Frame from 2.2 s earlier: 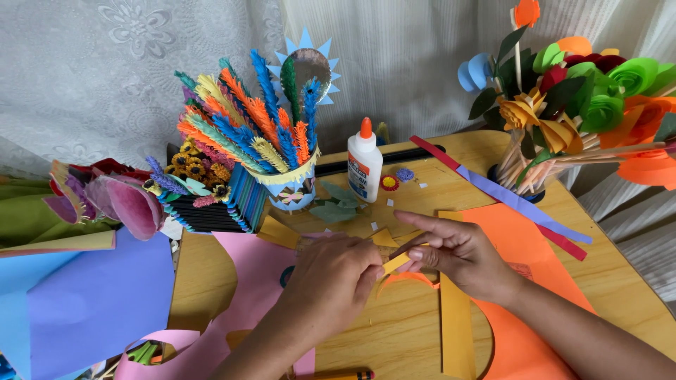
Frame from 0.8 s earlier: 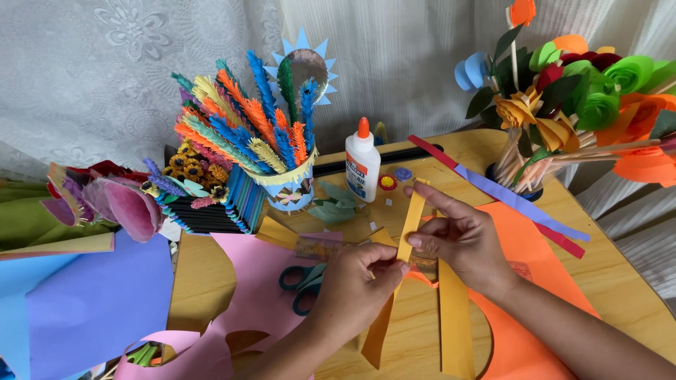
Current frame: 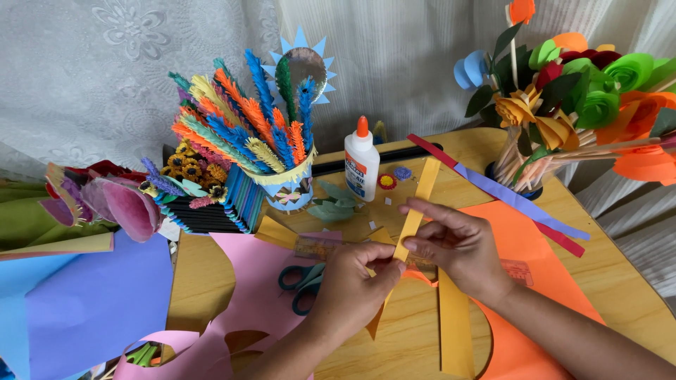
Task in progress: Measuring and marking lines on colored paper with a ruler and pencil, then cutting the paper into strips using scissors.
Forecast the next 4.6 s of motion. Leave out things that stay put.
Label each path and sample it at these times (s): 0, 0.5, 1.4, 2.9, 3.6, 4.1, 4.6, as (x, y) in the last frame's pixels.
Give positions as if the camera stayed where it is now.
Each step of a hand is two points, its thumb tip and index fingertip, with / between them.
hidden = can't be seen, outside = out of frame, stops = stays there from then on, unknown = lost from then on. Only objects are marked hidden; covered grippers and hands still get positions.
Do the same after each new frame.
folded yellow paper strip: (405, 245) (415, 226) (419, 228) (455, 190) (456, 189) (451, 190) (450, 198)
left hand: (402, 260)/(408, 266) (408, 260)/(398, 266) (408, 259)/(396, 268) (404, 258)/(393, 268) (403, 259)/(397, 251) (398, 259)/(397, 262) (390, 284)/(387, 270)
right hand: (409, 247)/(408, 202) (421, 237)/(429, 187) (424, 235)/(434, 187) (423, 237)/(425, 213) (424, 237)/(426, 212) (407, 253)/(407, 233) (430, 218)/(437, 206)

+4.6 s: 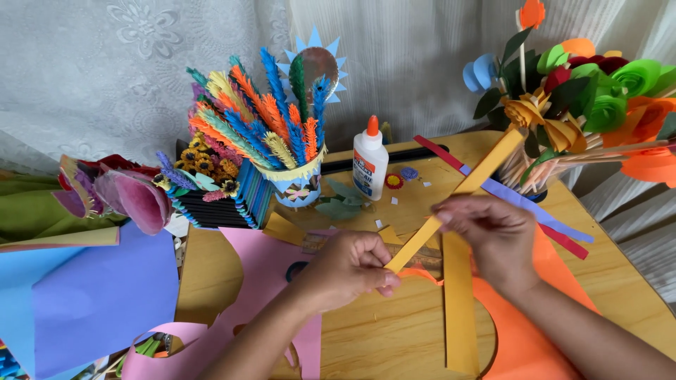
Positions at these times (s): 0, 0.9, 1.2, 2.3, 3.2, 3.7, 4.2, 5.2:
folded yellow paper strip: (456, 196) (476, 314) (440, 270) (526, 274) (556, 244) (548, 251) (555, 249) (551, 244)
teal-handled scissors: (297, 271) (297, 271) (297, 271) (337, 259) (401, 232) (414, 239) (423, 240) (425, 242)
left hand: (395, 280)/(393, 266) (405, 271)/(387, 275) (355, 225)/(340, 238) (304, 274)/(307, 279) (401, 295)/(375, 266) (411, 288)/(398, 273) (413, 291)/(406, 271) (423, 288)/(412, 267)
right hand: (437, 216)/(444, 204) (407, 293)/(413, 303) (461, 301)/(488, 288) (423, 235)/(409, 231) (435, 226)/(437, 220) (434, 229)/(440, 212) (442, 223)/(445, 212) (443, 222)/(446, 211)

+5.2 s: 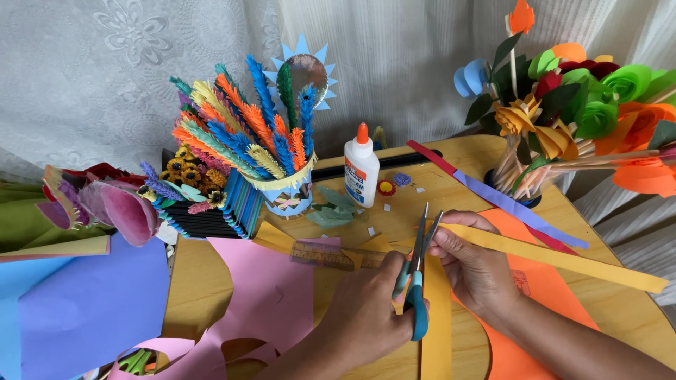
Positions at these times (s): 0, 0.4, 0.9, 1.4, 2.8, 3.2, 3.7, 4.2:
left hand: (417, 304)/(406, 282) (413, 301)/(401, 284) (409, 301)/(403, 287) (400, 296)/(400, 283) stops

